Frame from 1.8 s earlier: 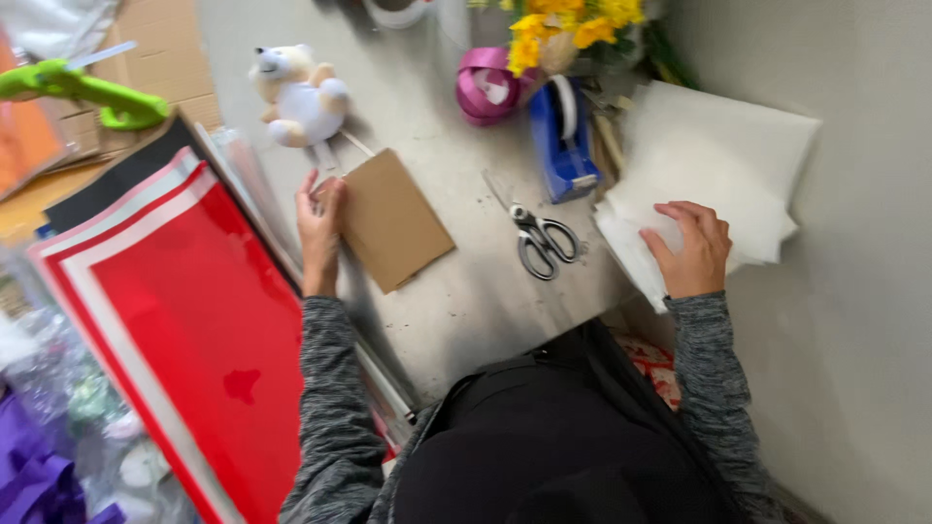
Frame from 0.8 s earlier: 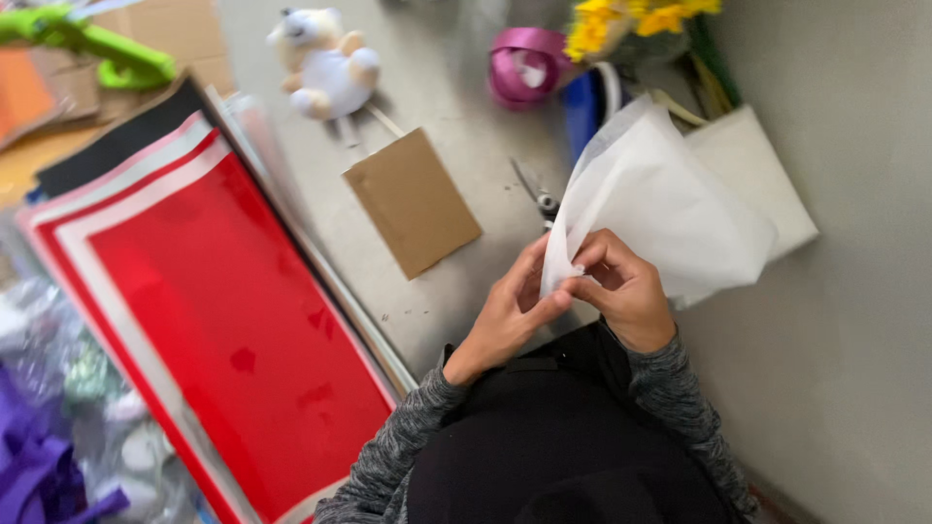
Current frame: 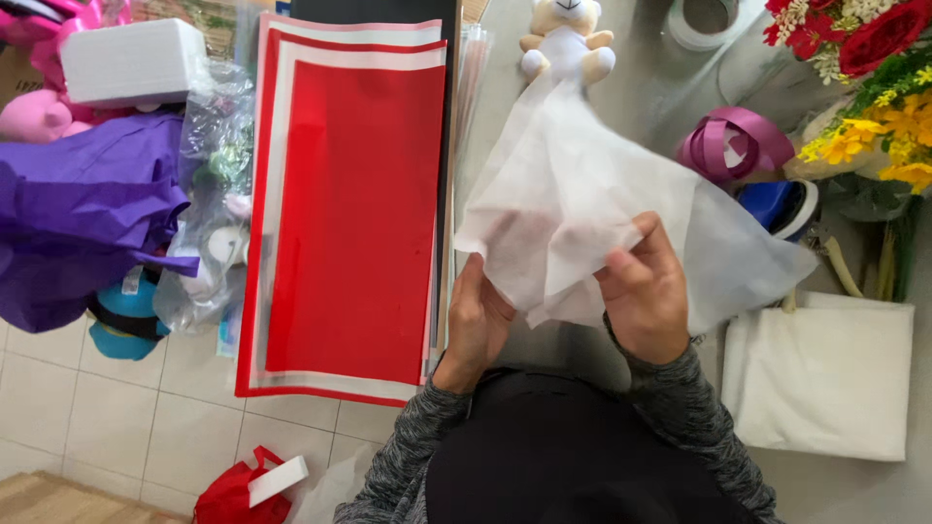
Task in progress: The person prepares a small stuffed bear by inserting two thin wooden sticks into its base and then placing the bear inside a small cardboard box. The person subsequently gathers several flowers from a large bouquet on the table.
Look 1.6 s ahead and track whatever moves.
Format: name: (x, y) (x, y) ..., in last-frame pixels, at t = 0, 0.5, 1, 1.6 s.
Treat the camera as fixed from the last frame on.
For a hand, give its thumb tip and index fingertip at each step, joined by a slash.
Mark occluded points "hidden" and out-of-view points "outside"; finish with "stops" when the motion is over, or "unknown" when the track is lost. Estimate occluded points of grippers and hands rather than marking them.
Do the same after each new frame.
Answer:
translucent white wrapping sheet: (546, 211) (430, 198) (386, 212) (388, 159)
translucent white wrapping sheet: (663, 226) (728, 187) (775, 230) (490, 249)
left hand: (472, 253)/(514, 232) (346, 244)/(357, 210) (324, 276)/(324, 263) (343, 305)/(300, 307)
right hand: (610, 256)/(623, 252) (792, 208)/(835, 212) (863, 237)/(838, 237) (375, 356)/(379, 346)

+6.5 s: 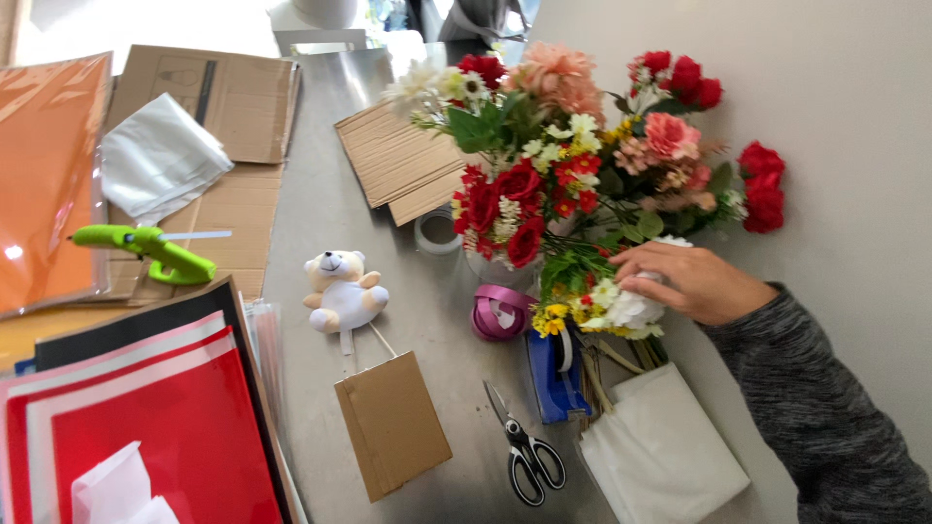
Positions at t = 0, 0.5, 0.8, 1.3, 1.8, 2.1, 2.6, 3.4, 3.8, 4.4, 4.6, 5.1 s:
bunch of white roses with small yellow flowers: (612, 298) (636, 263) (637, 248) (542, 184) (528, 193) (528, 192) (507, 185) (517, 171) (513, 196) stops
bunch of red and pink flowers: (684, 134) (684, 134) (684, 134) (684, 134) (684, 134) (669, 154) (683, 208) (692, 296) (675, 324) (697, 382) (734, 368) (746, 405)
bunch of dark red roses and yellow flowers: hidden hidden hidden hidden hidden hidden hidden (678, 214) (676, 227) (676, 243) (698, 233) (724, 169)
sprig of small white rosebuds: hidden hidden hidden hidden hidden hidden (593, 93) (599, 96) (572, 127) (630, 157) (641, 147) hidden
right hand: (627, 291)/(622, 295) (703, 308)/(717, 281) (669, 302)/(680, 273) (557, 280)/(565, 235) (654, 267)/(644, 261) (570, 198)/(550, 207) (568, 216)/(568, 203) (564, 204)/(570, 184) (541, 237)/(546, 218) (560, 288)/(567, 266) (616, 283)/(609, 272) (729, 331)/(708, 307)

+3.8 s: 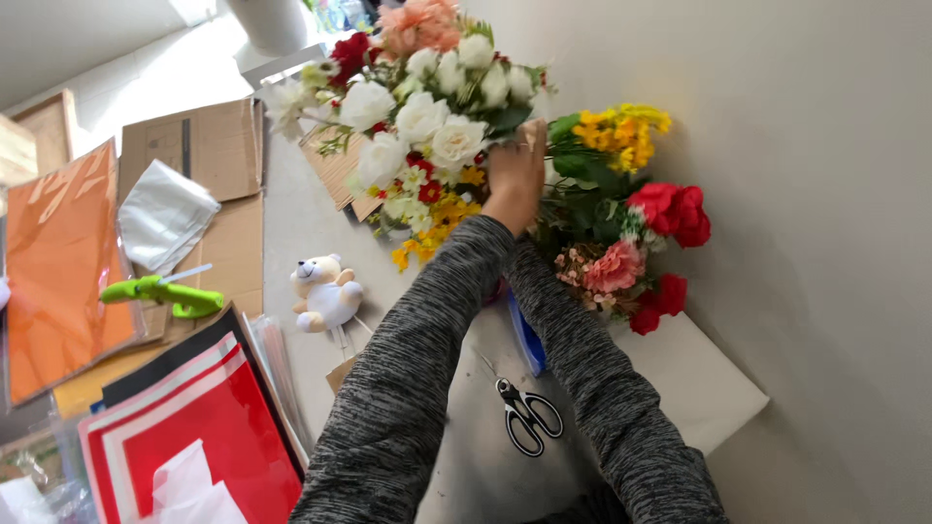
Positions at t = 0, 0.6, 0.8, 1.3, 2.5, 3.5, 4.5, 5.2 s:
bunch of red and pink flowers: (633, 247) (647, 303) (682, 279) (708, 315) (688, 406) (688, 333) (691, 126) (552, 75)
bunch of dark red roses and yellow flowers: (612, 146) (605, 163) (616, 146) (598, 72) (530, 345) (582, 392) (594, 67) (474, 63)
sprig of small white rosebuds: (473, 76) (529, 88) (528, 75) hidden hidden hidden hidden hidden
left hand: (514, 190)/(538, 146) (539, 186)/(533, 173) (557, 184)/(544, 160) (552, 128)/(545, 100) (517, 401)/(512, 433) (563, 455)/(573, 436) (546, 270)/(539, 225) (489, 248)/(447, 208)
right hand: (480, 195)/(483, 175) (494, 240)/(499, 218) (541, 222)/(548, 212) (665, 242)/(659, 221) (687, 491)/(719, 486) (568, 433)/(583, 406) (564, 148)/(571, 154) (473, 118)/(477, 123)

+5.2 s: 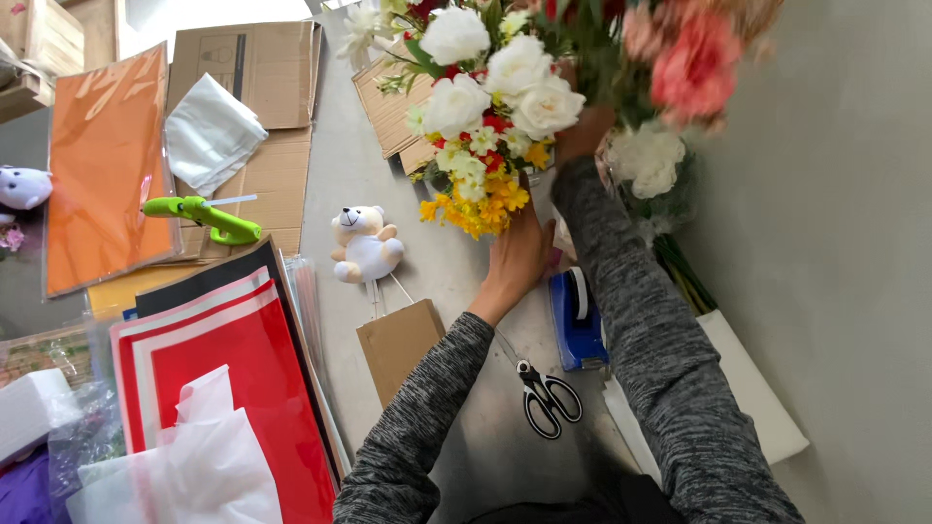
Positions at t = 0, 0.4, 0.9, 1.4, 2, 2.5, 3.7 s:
bunch of red and pink flowers: (670, 51) (583, 103) (624, 77) (562, 119) stops
bunch of dark red roses and yellow flowers: (582, 22) (576, 26) (568, 33) (541, 42) stops
long thin green stem: hidden hidden hidden hidden hidden (727, 223) (806, 190)
left hand: (553, 228)/(521, 178) (594, 201)/(596, 178) (586, 156)/(591, 109) (642, 175)/(667, 130) (632, 263)/(658, 245) (643, 240)/(655, 233) (686, 244)/(706, 226)
right hand: (568, 84)/(568, 90) (549, 141)/(558, 125) (563, 190)/(569, 165) (652, 250)/(684, 228) (654, 267)/(664, 252) (715, 237)/(731, 229) (774, 231)/(770, 225)

